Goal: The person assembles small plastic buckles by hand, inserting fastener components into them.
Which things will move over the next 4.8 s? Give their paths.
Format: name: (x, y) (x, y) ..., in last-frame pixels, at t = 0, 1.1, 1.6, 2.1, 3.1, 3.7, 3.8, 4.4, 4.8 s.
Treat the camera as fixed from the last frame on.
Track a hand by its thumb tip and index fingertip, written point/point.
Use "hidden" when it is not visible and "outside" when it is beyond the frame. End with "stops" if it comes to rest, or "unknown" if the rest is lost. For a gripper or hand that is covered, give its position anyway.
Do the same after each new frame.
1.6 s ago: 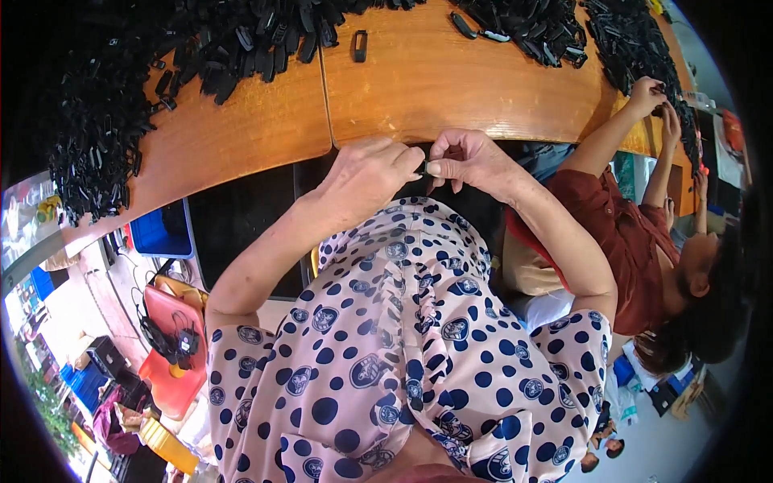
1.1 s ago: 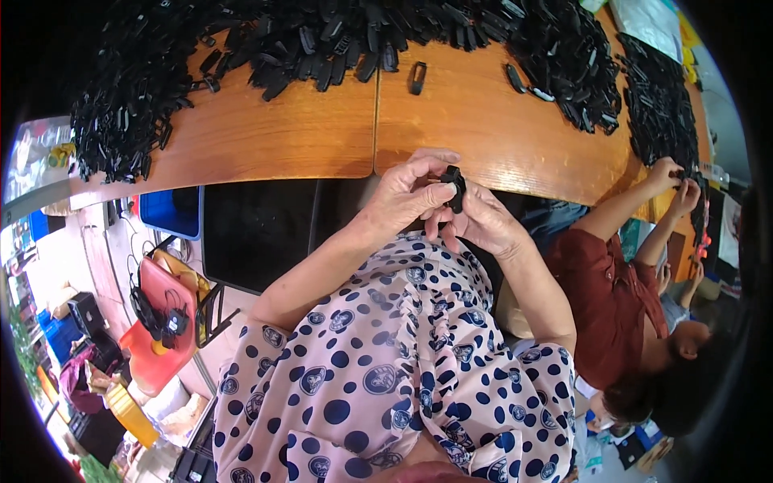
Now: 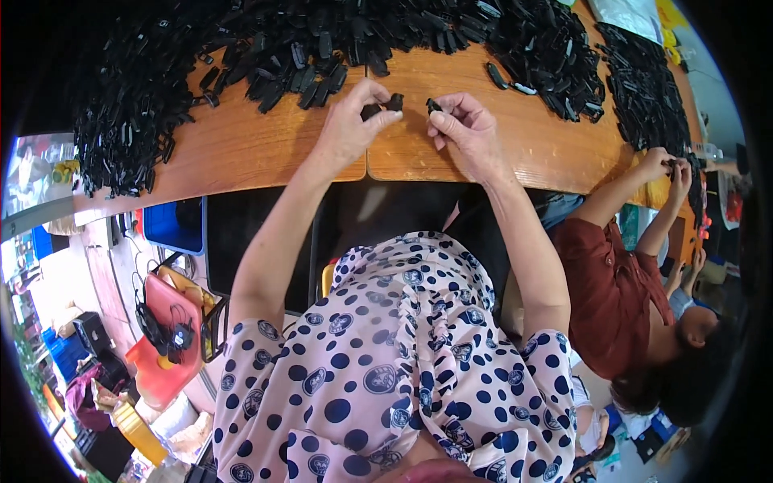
black buckle body: (389, 105) (421, 187) (399, 174) hidden hidden hidden hidden hidden hidden
black slotted fastener: (434, 109) (427, 189) (396, 176) hidden hidden hidden hidden hidden hidden
black buckle body: hidden hidden hidden hidden (333, 114) (427, 144) (427, 145) (432, 183) (450, 167)
black slotted fastener: (496, 75) (496, 75) (496, 75) (496, 75) (450, 94) (453, 148) (451, 147) (441, 185) (448, 170)
left hand: (397, 115)/(385, 97) (410, 187)/(408, 170) (393, 180)/(398, 166) (271, 237)/(260, 227) (331, 118)/(335, 102) (428, 157)/(430, 133) (426, 159)/(430, 137) (427, 197)/(424, 180) (445, 174)/(451, 158)
right hand: (433, 114)/(434, 106) (424, 174)/(421, 174) (406, 172)/(384, 185) (401, 180)/(394, 163) (448, 102)/(446, 95) (458, 146)/(449, 142) (456, 146)/(446, 142) (444, 185)/(450, 187) (466, 161)/(425, 170)

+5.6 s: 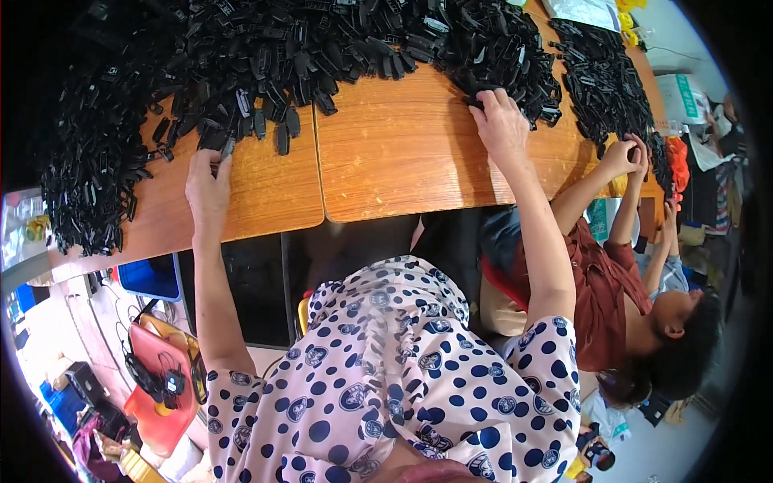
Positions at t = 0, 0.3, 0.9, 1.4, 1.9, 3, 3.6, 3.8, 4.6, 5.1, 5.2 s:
black buckle body: (226, 147) (230, 167) (375, 177) (383, 190) (373, 224) (351, 204) hidden hidden hidden hidden hidden
black slotted fastener: (476, 103) (470, 99) (397, 178) (401, 189) (380, 226) (357, 207) hidden hidden hidden hidden hidden
black buckle body: hidden hidden hidden hidden hidden hidden (284, 147) (302, 157) (368, 193) (362, 204) (372, 220)
black slotted fastener: hidden (438, 92) (438, 92) (438, 92) (438, 92) (438, 92) (420, 93) (384, 135) (385, 203) (371, 208) (378, 224)
left hand: (223, 160)/(219, 156) (237, 169)/(235, 157) (375, 188)/(377, 166) (378, 202)/(381, 184) (371, 232)/(375, 217) (338, 200)/(346, 195) (270, 151)/(277, 137) (315, 177)/(293, 166) (364, 204)/(354, 191) (365, 217)/(360, 198) (369, 226)/(363, 211)
right hand: (475, 107)/(483, 103) (468, 104)/(478, 101) (411, 171)/(402, 165) (404, 189)/(401, 187) (383, 226)/(381, 228) (368, 210)/(353, 215) (433, 90)/(424, 80) (394, 126)/(383, 114) (390, 190)/(385, 187) (381, 202)/(382, 198) (383, 214)/(387, 211)

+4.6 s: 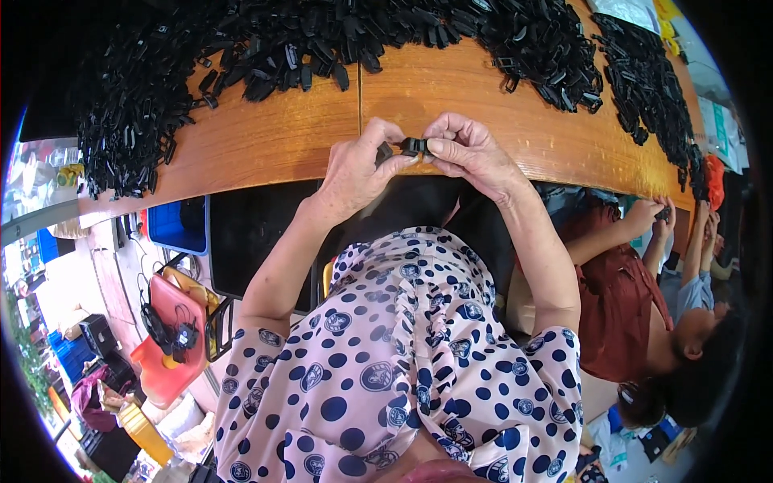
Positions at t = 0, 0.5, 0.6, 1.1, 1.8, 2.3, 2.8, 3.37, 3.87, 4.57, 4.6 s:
black buckle body: (409, 146) (403, 154) (411, 172) (404, 200) (246, 235) hidden hidden hidden hidden hidden hidden
black slotted fastener: (426, 147) (412, 153) (417, 171) (408, 210) hidden hidden hidden hidden hidden hidden hidden
black buckle body: hidden hidden hidden hidden hidden (342, 85) (371, 102) (413, 137) (420, 147) (424, 185) (424, 185)
black slotted fastener: (511, 82) (511, 82) (511, 82) (511, 82) (500, 76) (492, 71) (435, 81) (431, 141) (440, 147) (432, 185) (432, 185)
left hand: (405, 157)/(396, 142) (405, 168)/(401, 148) (408, 177)/(403, 161) (398, 205)/(404, 192) (254, 241)/(246, 229) (329, 93)/(340, 75) (365, 97)/(371, 87) (408, 138)/(421, 124) (418, 160)/(419, 140) (416, 192)/(416, 175) (416, 191)/(416, 175)
right hand: (433, 141)/(427, 139) (422, 153)/(424, 151) (423, 167)/(427, 166) (419, 195)/(386, 205) (494, 106)/(496, 86) (496, 78)/(497, 66) (446, 85)/(437, 75) (437, 139)/(430, 135) (447, 144)/(442, 144) (435, 182)/(437, 192) (435, 184)/(437, 193)

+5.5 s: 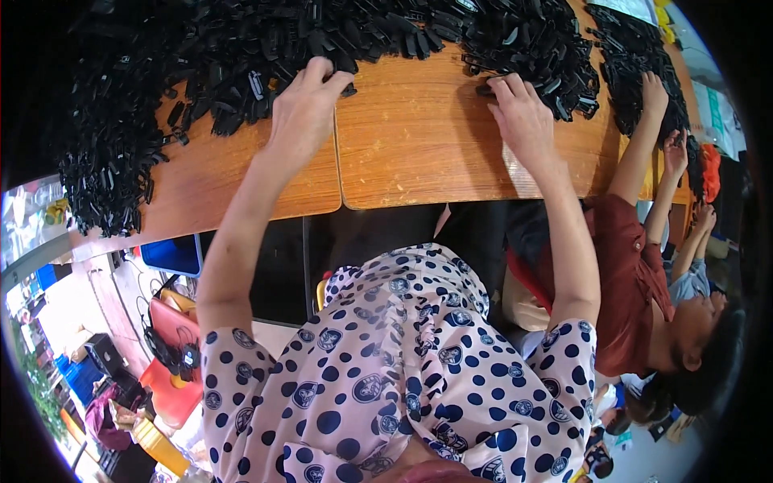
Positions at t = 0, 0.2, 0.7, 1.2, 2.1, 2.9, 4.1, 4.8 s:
black buckle body: (345, 88) (352, 85) (378, 130) (404, 146) (404, 157) (411, 166) (437, 160) hidden
black slotted fastener: (487, 91) (486, 85) (442, 125) (423, 154) (433, 157) (422, 168) (445, 169) hidden
black slotted fastener: hidden hidden hidden hidden hidden hidden (506, 80) (484, 95)
left hand: (329, 94)/(342, 79) (333, 88)/(348, 74) (399, 141)/(383, 117) (409, 163)/(397, 147) (411, 172)/(397, 155) (412, 180)/(405, 159) (448, 170)/(457, 165) (392, 63)/(404, 55)
right hand: (493, 102)/(493, 86) (499, 92)/(495, 80) (451, 125)/(441, 115) (430, 154)/(428, 142) (440, 160)/(438, 147) (430, 169)/(434, 164) (460, 170)/(431, 184) (489, 106)/(489, 99)

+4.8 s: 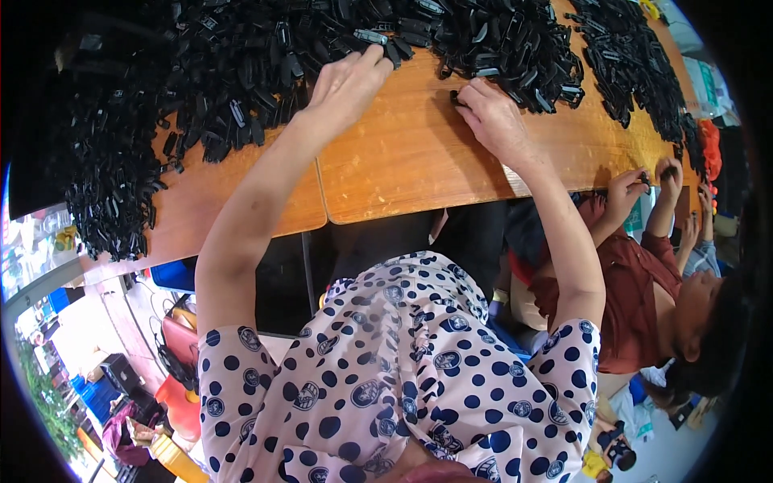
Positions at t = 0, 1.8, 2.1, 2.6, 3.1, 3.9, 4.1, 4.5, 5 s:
black buckle body: (391, 54) (400, 166) (395, 172) (391, 169) (370, 220) hidden hidden hidden hidden
black slotted fastener: (458, 98) (409, 178) (400, 180) (391, 178) (362, 244) hidden hidden hidden hidden
black buckle body: hidden hidden hidden hidden hidden hidden hidden (203, 139) (242, 167)
left hand: (367, 77)/(377, 67) (397, 178)/(399, 159) (396, 182)/(396, 165) (389, 179)/(386, 166) (360, 222)/(376, 204) (211, 253)/(207, 248) (195, 156)/(191, 149) (208, 140)/(202, 139) (236, 173)/(235, 156)
right hand: (467, 108)/(466, 101) (418, 168)/(413, 163) (410, 171)/(411, 167) (399, 168)/(405, 168) (384, 220)/(361, 227) (370, 229)/(360, 215) (406, 203)/(396, 194) (499, 113)/(501, 101) (481, 73)/(496, 69)

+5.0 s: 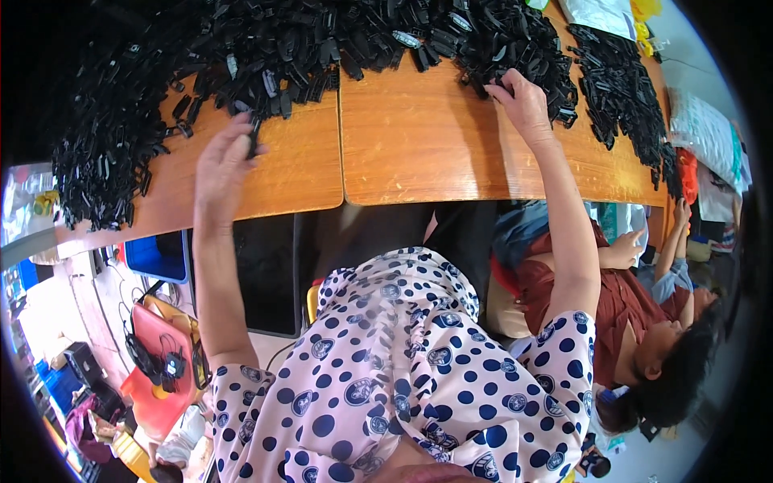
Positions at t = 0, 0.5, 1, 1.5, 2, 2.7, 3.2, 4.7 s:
black buckle body: (252, 139) (394, 173) (407, 197) (404, 220) (407, 206) hidden hidden hidden
black slotted fastener: (504, 87) (419, 177) (427, 200) (413, 221) (408, 212) hidden hidden hidden
black slotted fastener: hidden hidden hidden hidden hidden (489, 87) (498, 90) (432, 152)
left hand: (246, 144)/(248, 127) (392, 188)/(392, 167) (403, 210)/(407, 188) (397, 231)/(399, 213) (400, 214)/(404, 195) (208, 134)/(206, 127) (214, 112)/(208, 101) (237, 135)/(228, 124)
right hand: (490, 87)/(504, 86) (425, 186)/(425, 167) (434, 203)/(433, 197) (417, 222)/(422, 222) (417, 201)/(381, 218) (487, 91)/(495, 81) (498, 94)/(495, 79) (436, 150)/(433, 151)

